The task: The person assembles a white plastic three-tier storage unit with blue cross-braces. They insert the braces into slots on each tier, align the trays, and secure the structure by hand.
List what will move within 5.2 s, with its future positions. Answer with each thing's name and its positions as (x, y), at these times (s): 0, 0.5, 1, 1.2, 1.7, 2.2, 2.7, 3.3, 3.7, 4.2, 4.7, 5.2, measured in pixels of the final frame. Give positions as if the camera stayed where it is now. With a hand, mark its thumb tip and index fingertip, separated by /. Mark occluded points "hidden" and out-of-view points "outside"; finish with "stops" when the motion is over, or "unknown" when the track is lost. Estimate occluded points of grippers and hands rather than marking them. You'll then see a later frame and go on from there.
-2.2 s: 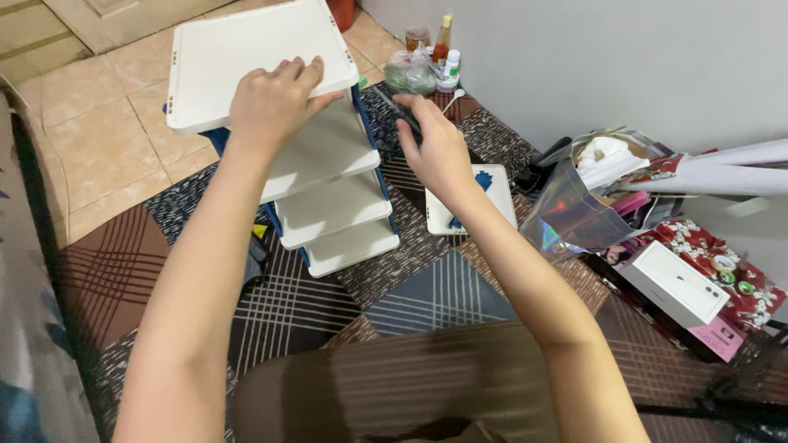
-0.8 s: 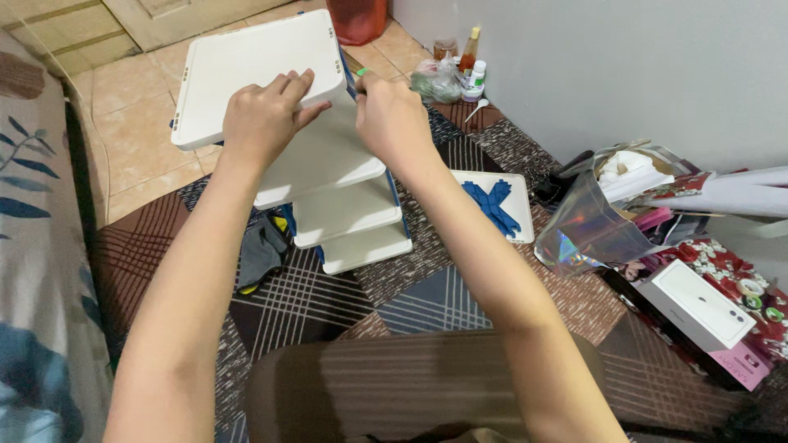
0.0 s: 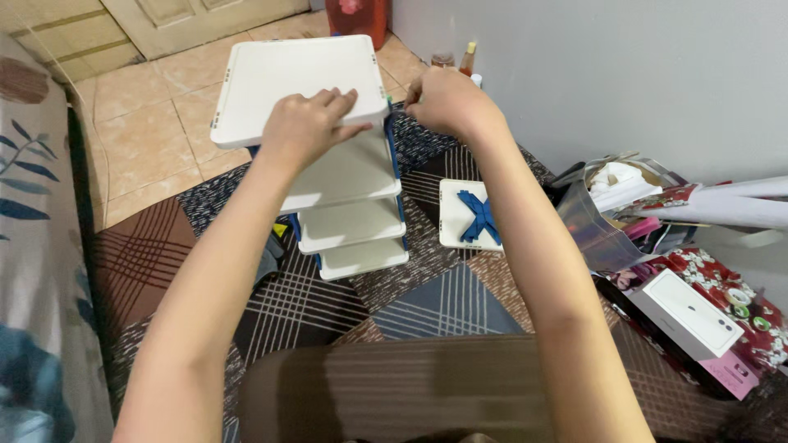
white plastic tray: (299, 86) (288, 89) (237, 85) (239, 84) (270, 90) (276, 33) (410, 83) (522, 125) (493, 200) (479, 195) stops
white tiered rack with blue braces: (345, 197) (345, 197) (327, 183) (325, 186) (341, 184) stops
small black-handled knife: (406, 101) (415, 85) (345, 84) (343, 83) (357, 68) (411, 95) (486, 32) (600, 157) (550, 218) (512, 222) (506, 173) (410, 175)
left hand: (368, 127)/(350, 93) (354, 126)/(334, 92) (289, 118)/(272, 87) (293, 118)/(275, 86) (333, 117)/(315, 91) (281, 1)/(259, 7) unknown
right hand: (412, 109)/(411, 104) (420, 94)/(420, 79) (343, 90)/(343, 74) (341, 88)/(341, 73) (365, 69)/(371, 66) (413, 95)/(417, 89) (479, 37)/(473, 53) (587, 144)/(588, 147) (535, 222)/(541, 209) (509, 226)/(518, 223) (498, 175)/(503, 172) (393, 177)/(407, 172)

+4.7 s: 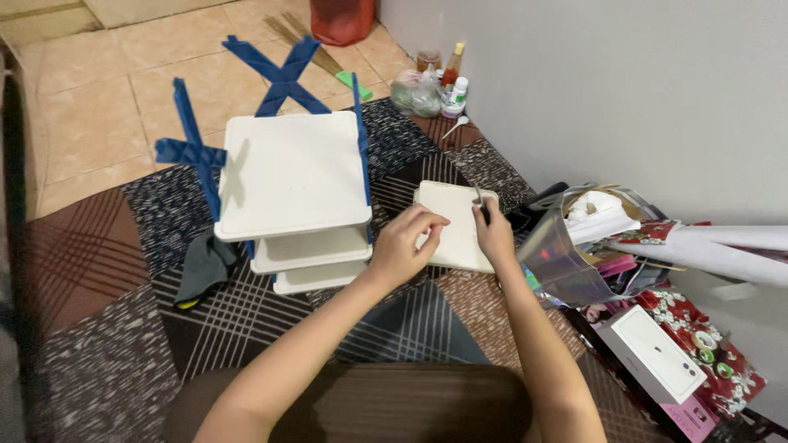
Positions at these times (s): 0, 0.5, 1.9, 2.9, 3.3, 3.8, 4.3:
white tiered rack with blue braces: (298, 203) (298, 214) (340, 252) stops
small black-handled knife: (483, 207) (377, 208) (409, 168) (320, 192) (317, 191) stops
left hand: (437, 230)/(440, 226) (234, 216)/(212, 208) (260, 278)/(257, 289) (288, 189)/(275, 169) stops
right hand: (474, 209)/(479, 205) (358, 211)/(374, 204) (402, 175)/(412, 167) (323, 198)/(318, 186) stops

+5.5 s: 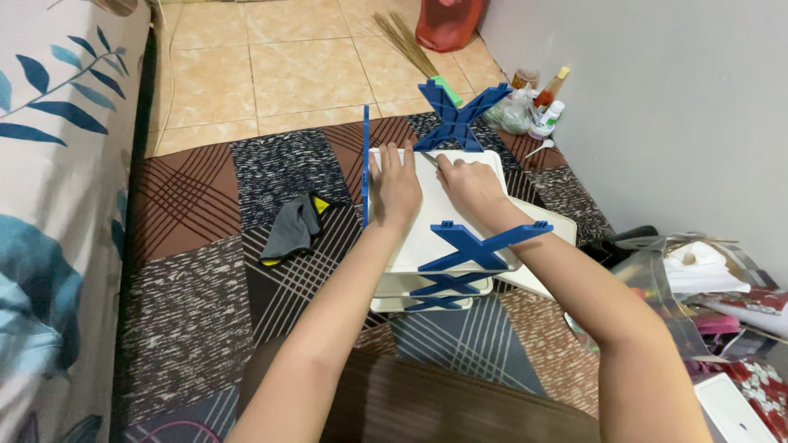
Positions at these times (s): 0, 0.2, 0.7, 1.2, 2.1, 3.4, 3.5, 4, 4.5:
small black-handled knife: (432, 161) (427, 157) (430, 157) (425, 157) (429, 158) (423, 153) (425, 156) (426, 155) (419, 152)
right hand: (439, 175)/(443, 165) (440, 174)/(442, 163) (435, 174)/(438, 163) (428, 171)/(437, 164) (435, 174)/(437, 160) (425, 166)/(431, 157) (429, 168)/(432, 154) (422, 159)/(429, 160) (427, 162)/(429, 155)

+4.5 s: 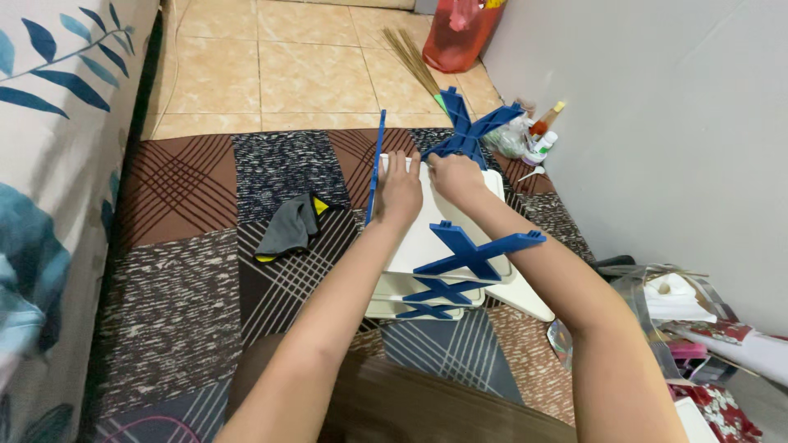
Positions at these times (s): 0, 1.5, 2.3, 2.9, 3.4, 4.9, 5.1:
small black-handled knife: (427, 161) (490, 177) stops
left hand: (415, 177)/(415, 152) (444, 164)/(436, 145) (441, 170)/(432, 150) stops
right hand: (434, 171)/(436, 165) (499, 196)/(503, 185) (492, 190)/(496, 183) (483, 189)/(490, 181) (483, 179)/(487, 184) (490, 185)/(497, 186) (486, 184)/(494, 184)

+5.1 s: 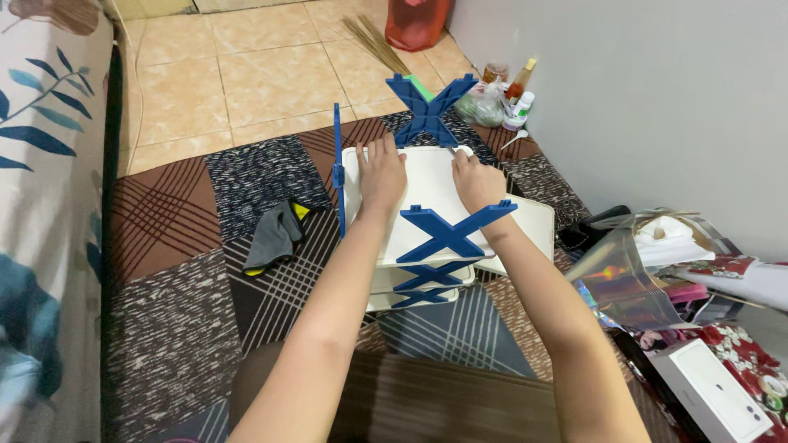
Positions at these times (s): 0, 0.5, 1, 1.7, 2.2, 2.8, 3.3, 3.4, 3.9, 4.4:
white tiered rack with blue braces: (419, 226) (414, 230) (414, 229) (416, 229) (417, 230) (420, 232) (433, 234) stops
small black-handled knife: (454, 153) (432, 160) (402, 156) (404, 157) (404, 156) (459, 130) (560, 164) (596, 180) (608, 243) (580, 256)
blue X-shaped brace: (427, 113) (427, 113) (427, 113) (427, 113) (427, 113) (430, 111) (515, 132) (551, 147) (573, 219) (530, 239)
left hand: (405, 158)/(390, 136) (398, 159)/(375, 146) (404, 162)/(380, 147) (383, 154)/(384, 144) (386, 147)/(386, 140) (388, 149)/(388, 144) (442, 137)/(448, 115) (479, 141)/(491, 115) (551, 260)/(547, 229) (521, 273)/(511, 245)
right hand: (455, 162)/(463, 161) (435, 174)/(441, 164) (408, 166)/(414, 158) (410, 167)/(415, 160) (409, 167)/(416, 159) (448, 151)/(461, 139) (529, 173)/(548, 171) (558, 188)/(578, 188) (593, 250)/(610, 248) (560, 258)/(575, 256)

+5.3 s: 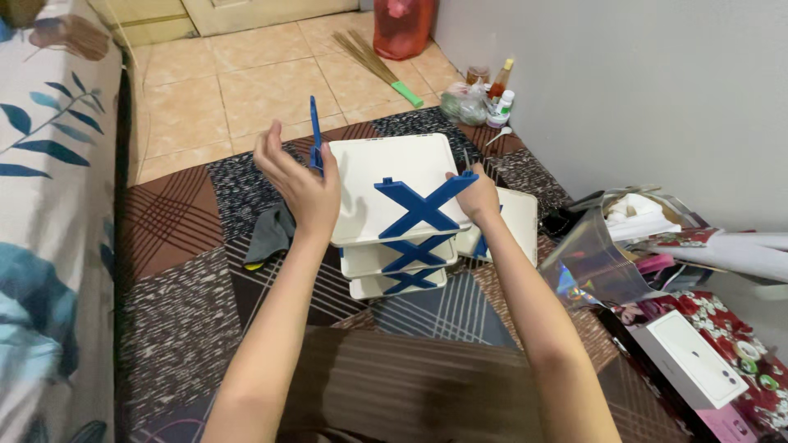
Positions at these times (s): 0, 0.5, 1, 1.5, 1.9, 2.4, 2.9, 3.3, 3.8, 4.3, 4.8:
white tiered rack with blue braces: (392, 212) (376, 188) (386, 186) (386, 189) (377, 198) (362, 203) stops
small black-handled knife: (468, 166) (455, 175) (471, 130) (472, 128) (457, 167) (401, 136) (384, 135) (381, 132) (378, 131) stops
left hand: (327, 146)/(286, 126) (325, 131)/(319, 119) (340, 183)/(318, 162) (387, 186)/(344, 154) (330, 164)/(322, 143) (356, 182)/(351, 163) (347, 138)/(326, 115) (345, 137)/(324, 118) (345, 136)/(324, 118) (341, 136)/(315, 114) (342, 136)/(318, 115)
right hand: (449, 175)/(468, 178) (440, 187)/(453, 186) (445, 147)/(475, 138) (452, 150)/(473, 143) (444, 185)/(462, 181) (404, 149)/(410, 141) (392, 152)/(390, 137) (389, 149)/(387, 136) (383, 144)/(384, 133) (383, 149)/(377, 132) (378, 139)/(379, 133)

